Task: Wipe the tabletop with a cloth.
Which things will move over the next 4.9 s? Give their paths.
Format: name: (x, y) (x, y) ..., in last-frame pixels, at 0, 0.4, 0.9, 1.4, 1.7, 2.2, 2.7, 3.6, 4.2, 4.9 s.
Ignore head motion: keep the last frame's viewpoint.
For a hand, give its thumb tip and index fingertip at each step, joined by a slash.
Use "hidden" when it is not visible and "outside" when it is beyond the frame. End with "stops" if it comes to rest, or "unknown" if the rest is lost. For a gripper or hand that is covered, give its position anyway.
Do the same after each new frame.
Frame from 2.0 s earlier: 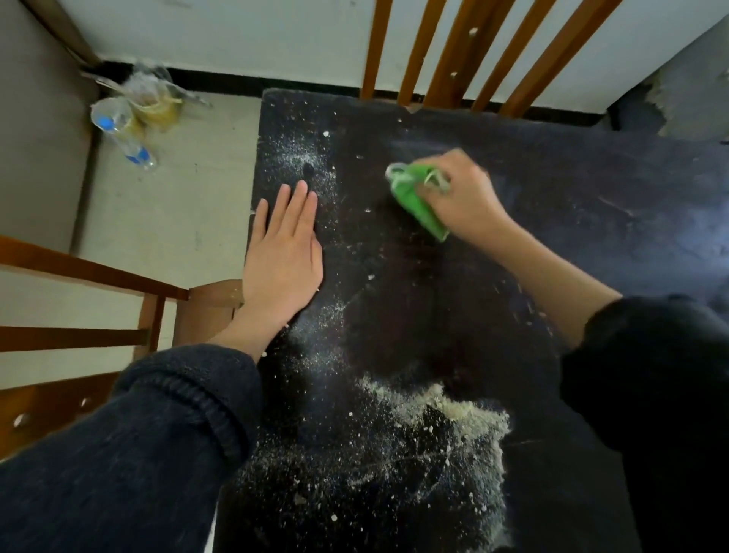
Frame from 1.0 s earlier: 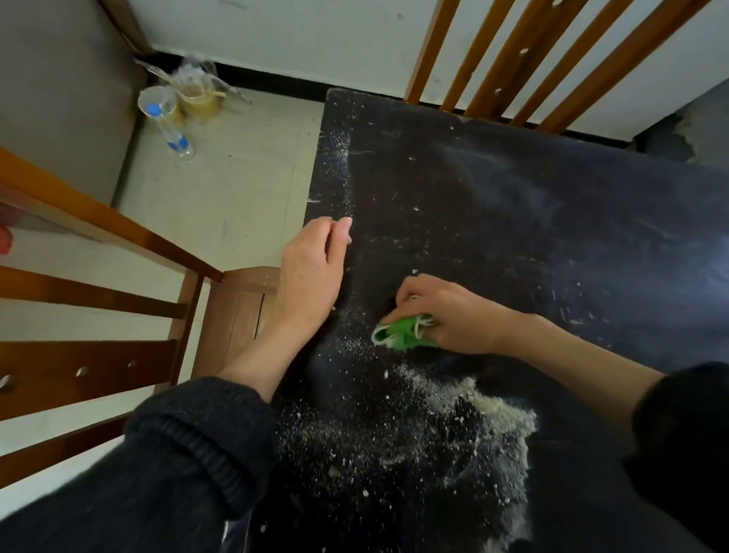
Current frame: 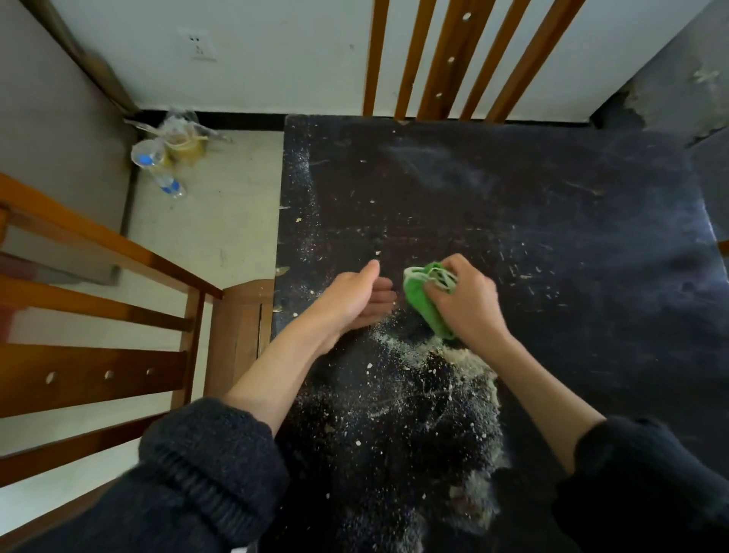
green cloth with white trim: (426, 296) (409, 245) (366, 117) (289, 158) (316, 261) (285, 271) (320, 232) (384, 231) (435, 220) (479, 313)
left hand: (377, 262)/(398, 282) (324, 234)/(333, 255) (280, 231)/(286, 238) (279, 229)/(283, 232) (271, 248)/(290, 242) (259, 286)/(287, 283) (278, 300)/(309, 310) (329, 297)/(320, 263) (330, 298)/(322, 262) (357, 302)/(357, 292)
right hand: (424, 277)/(430, 273) (404, 230)/(412, 220) (376, 115)/(380, 106) (297, 156)/(275, 142) (313, 264)/(298, 255) (303, 261)/(271, 259) (330, 225)/(310, 217) (394, 227)/(378, 214) (435, 217)/(431, 205) (491, 315)/(479, 292)

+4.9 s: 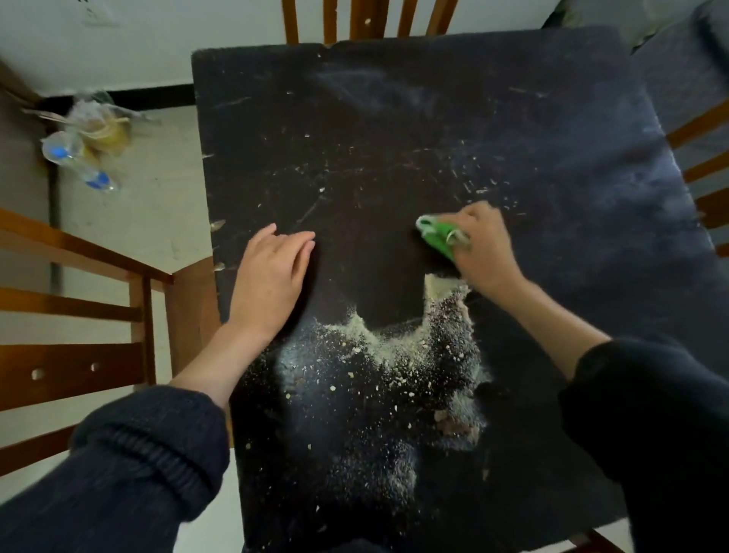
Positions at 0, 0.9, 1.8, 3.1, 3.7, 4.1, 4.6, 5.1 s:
green cloth with white trim: (440, 236) (489, 307) (438, 423) (363, 333) (325, 263) (297, 256) (263, 416) (293, 350)
left hand: (306, 243)/(306, 234) (296, 265)/(289, 227) (293, 272)/(289, 233) (296, 265)/(313, 301) (257, 265)/(248, 224) (208, 253)/(212, 231) (171, 338)/(179, 288) (215, 340)/(220, 302)
right hand: (453, 236)/(437, 214) (478, 294)/(485, 276) (443, 440)/(451, 397) (364, 323)/(381, 307) (346, 274)/(338, 264) (318, 262)/(303, 254) (283, 397)/(247, 408) (313, 341)/(284, 336)

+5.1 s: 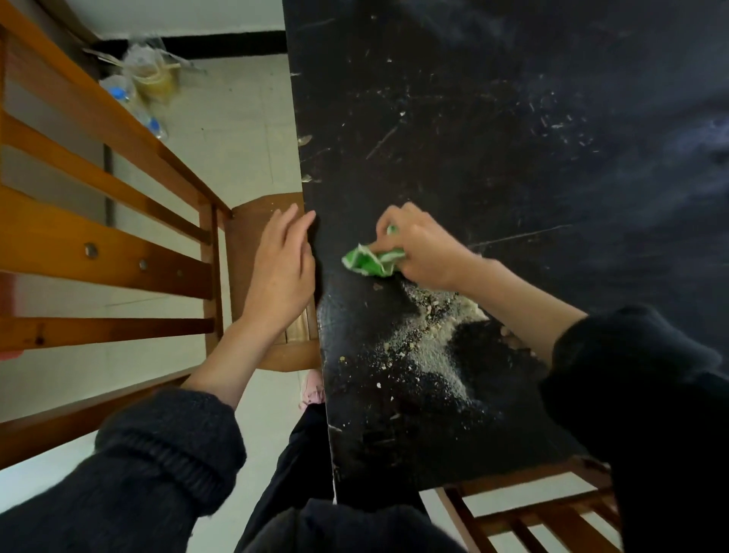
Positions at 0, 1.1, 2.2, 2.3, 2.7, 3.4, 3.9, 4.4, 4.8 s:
green cloth with white trim: (371, 260) (504, 222) (493, 354) (446, 373) (564, 392) (497, 314) (428, 295) (368, 379) (332, 361)
pile of pale yellow crumbs: (433, 336) (433, 336) (433, 336) (413, 350) (392, 427) stops
left hand: (304, 242)/(308, 209) (380, 259)/(371, 217) (361, 293)/(355, 253) (360, 294)/(354, 254) (361, 293)/(355, 255) (362, 295)/(356, 257) (334, 303)/(342, 261) (318, 336)/(316, 299) (292, 350)/(299, 310)
right hand: (392, 252)/(363, 247) (508, 227)/(503, 208) (511, 386)/(505, 349) (463, 395)/(459, 353) (557, 416)/(554, 401) (510, 340)/(497, 325) (437, 305)/(434, 294) (403, 367)/(364, 361) (358, 349)/(319, 349)

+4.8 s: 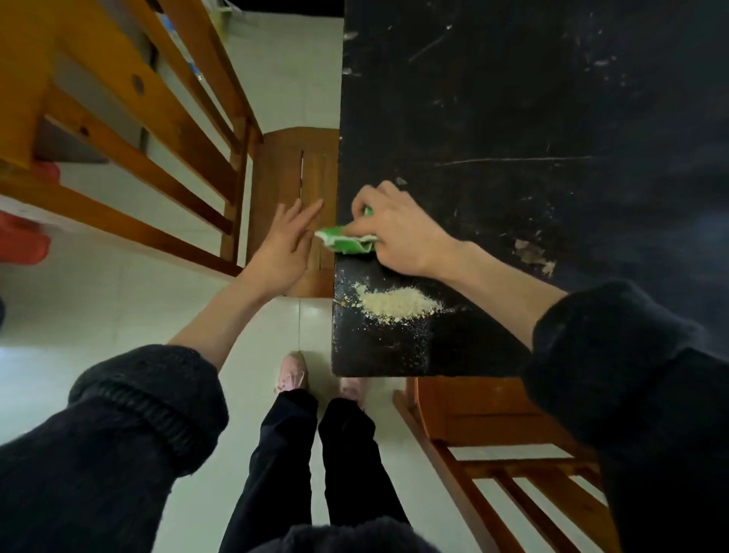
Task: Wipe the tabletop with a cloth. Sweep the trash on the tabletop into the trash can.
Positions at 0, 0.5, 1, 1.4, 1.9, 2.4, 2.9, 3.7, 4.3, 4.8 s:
green cloth with white trim: (346, 239) (384, 276) (403, 295) (499, 300) (455, 324) (468, 263) (462, 265) outside outside outside
pile of pale yellow crumbs: (395, 303) (395, 303) (389, 320) (384, 326) stops
left hand: (309, 230)/(321, 195) (349, 243)/(356, 202) (356, 241)/(358, 199) (358, 241)/(359, 199) (353, 241)/(359, 204) (395, 216)/(420, 227) (401, 188)/(449, 207) outside outside outside
right hand: (374, 230)/(336, 227) (414, 267)/(377, 263) (428, 305)/(405, 280) (502, 316)/(501, 304) (459, 333)/(447, 328) (472, 269)/(461, 264) (460, 271)/(454, 267) outside outside outside

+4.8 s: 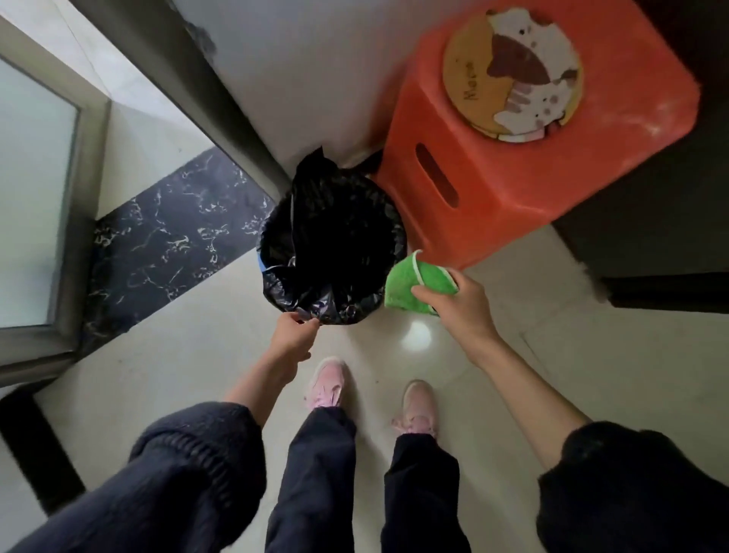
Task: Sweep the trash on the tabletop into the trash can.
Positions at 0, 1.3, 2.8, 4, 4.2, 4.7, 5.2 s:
green cloth with white trim: (417, 285) outside hidden hidden hidden hidden hidden
trash can with black liner: (333, 245) outside outside outside outside outside outside
left hand: (317, 320)/(318, 320) outside outside outside outside outside outside
right hand: (412, 288)/(420, 277) outside unknown

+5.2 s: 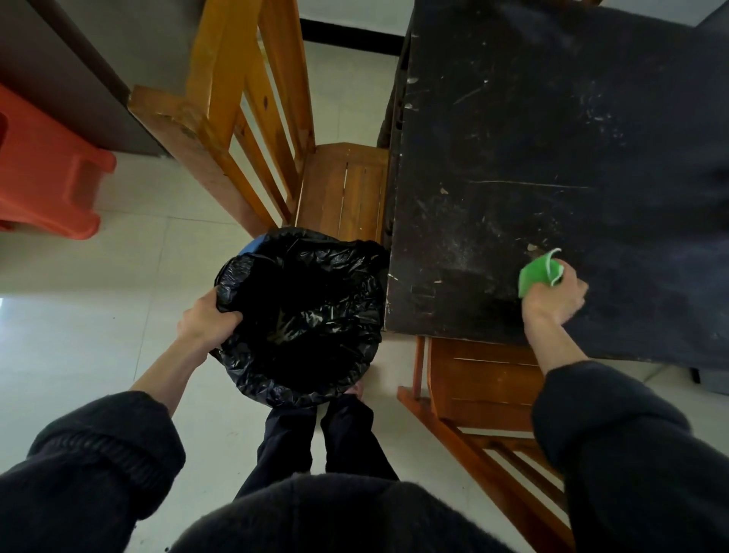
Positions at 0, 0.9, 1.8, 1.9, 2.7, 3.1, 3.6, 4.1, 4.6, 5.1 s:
green cloth with white trim: (540, 273) (511, 219) (328, 322) (326, 313) outside outside outside outside outside outside
trash can with black liner: (301, 317) (302, 316) (296, 324) (293, 327) outside outside outside outside outside outside
left hand: (241, 316)/(235, 301) (240, 317)/(236, 301) (233, 330)/(231, 315) (227, 338)/(226, 321) outside outside outside outside outside outside
right hand: (543, 290)/(555, 264) (510, 234)/(519, 209) (352, 330)/(321, 312) (349, 320)/(320, 297) outside outside outside outside outside outside

